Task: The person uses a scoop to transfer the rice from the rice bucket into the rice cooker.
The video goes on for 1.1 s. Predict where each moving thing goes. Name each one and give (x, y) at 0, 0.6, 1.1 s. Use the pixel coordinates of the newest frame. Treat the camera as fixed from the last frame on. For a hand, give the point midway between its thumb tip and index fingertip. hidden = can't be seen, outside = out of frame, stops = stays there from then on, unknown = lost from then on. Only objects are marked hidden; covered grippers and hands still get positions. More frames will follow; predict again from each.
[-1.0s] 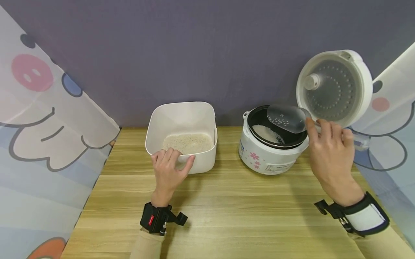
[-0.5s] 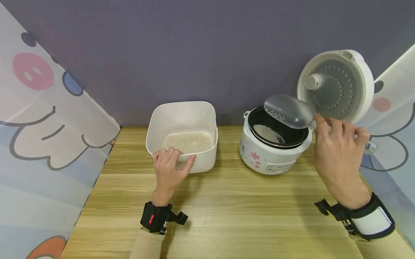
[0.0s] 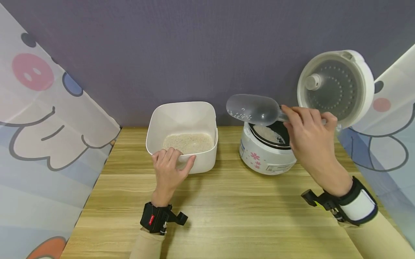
clear plastic rice scoop: (266, 112) (235, 117) (209, 119)
right hand: (291, 111) (254, 111) (224, 109)

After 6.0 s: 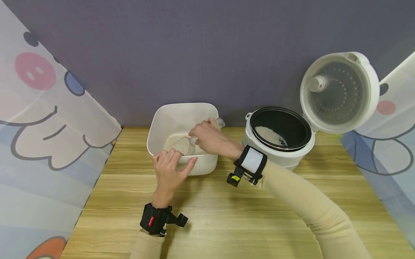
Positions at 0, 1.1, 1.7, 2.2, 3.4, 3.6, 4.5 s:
clear plastic rice scoop: hidden (188, 142) (194, 136) (194, 133) (239, 118) (249, 118) (287, 123)

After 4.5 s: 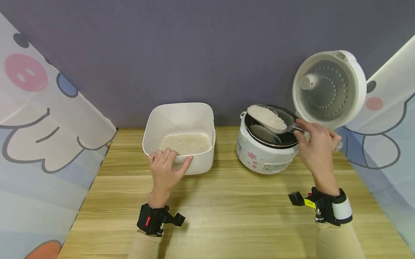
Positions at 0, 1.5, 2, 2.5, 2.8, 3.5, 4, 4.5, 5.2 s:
clear plastic rice scoop: (280, 121) (290, 125) (292, 123) (292, 123) (292, 124) (294, 122) (281, 118) (243, 116) (207, 119)
right hand: (301, 125) (311, 124) (310, 124) (305, 128) (309, 128) (315, 126) (303, 122) (263, 114) (220, 110)

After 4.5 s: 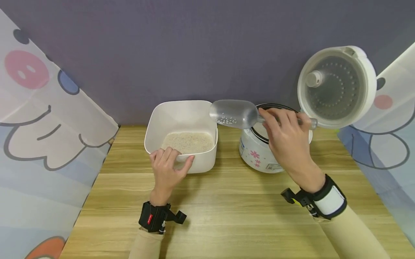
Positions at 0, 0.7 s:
clear plastic rice scoop: (246, 115) (209, 118)
right hand: (266, 113) (222, 108)

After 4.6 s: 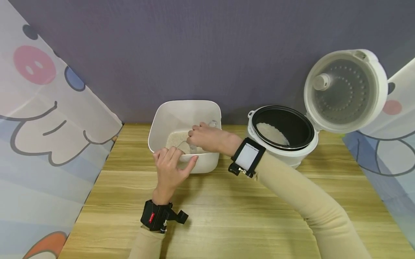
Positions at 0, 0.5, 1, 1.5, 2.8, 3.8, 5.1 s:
clear plastic rice scoop: (189, 145) (189, 145) (188, 145) (188, 144) (197, 138) (218, 126) (287, 123)
right hand: (195, 145) (196, 144) (196, 144) (197, 142) (212, 137) (237, 128) (311, 131)

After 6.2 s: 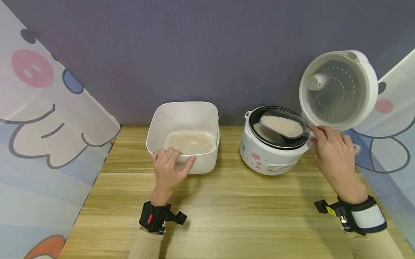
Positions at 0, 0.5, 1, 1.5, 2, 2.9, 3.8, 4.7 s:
clear plastic rice scoop: (295, 126) (295, 126) (295, 127) (295, 127) (296, 126) (290, 121) (238, 122) (227, 122)
right hand: (318, 131) (318, 131) (316, 132) (316, 134) (319, 136) (310, 134) (260, 130) (245, 126)

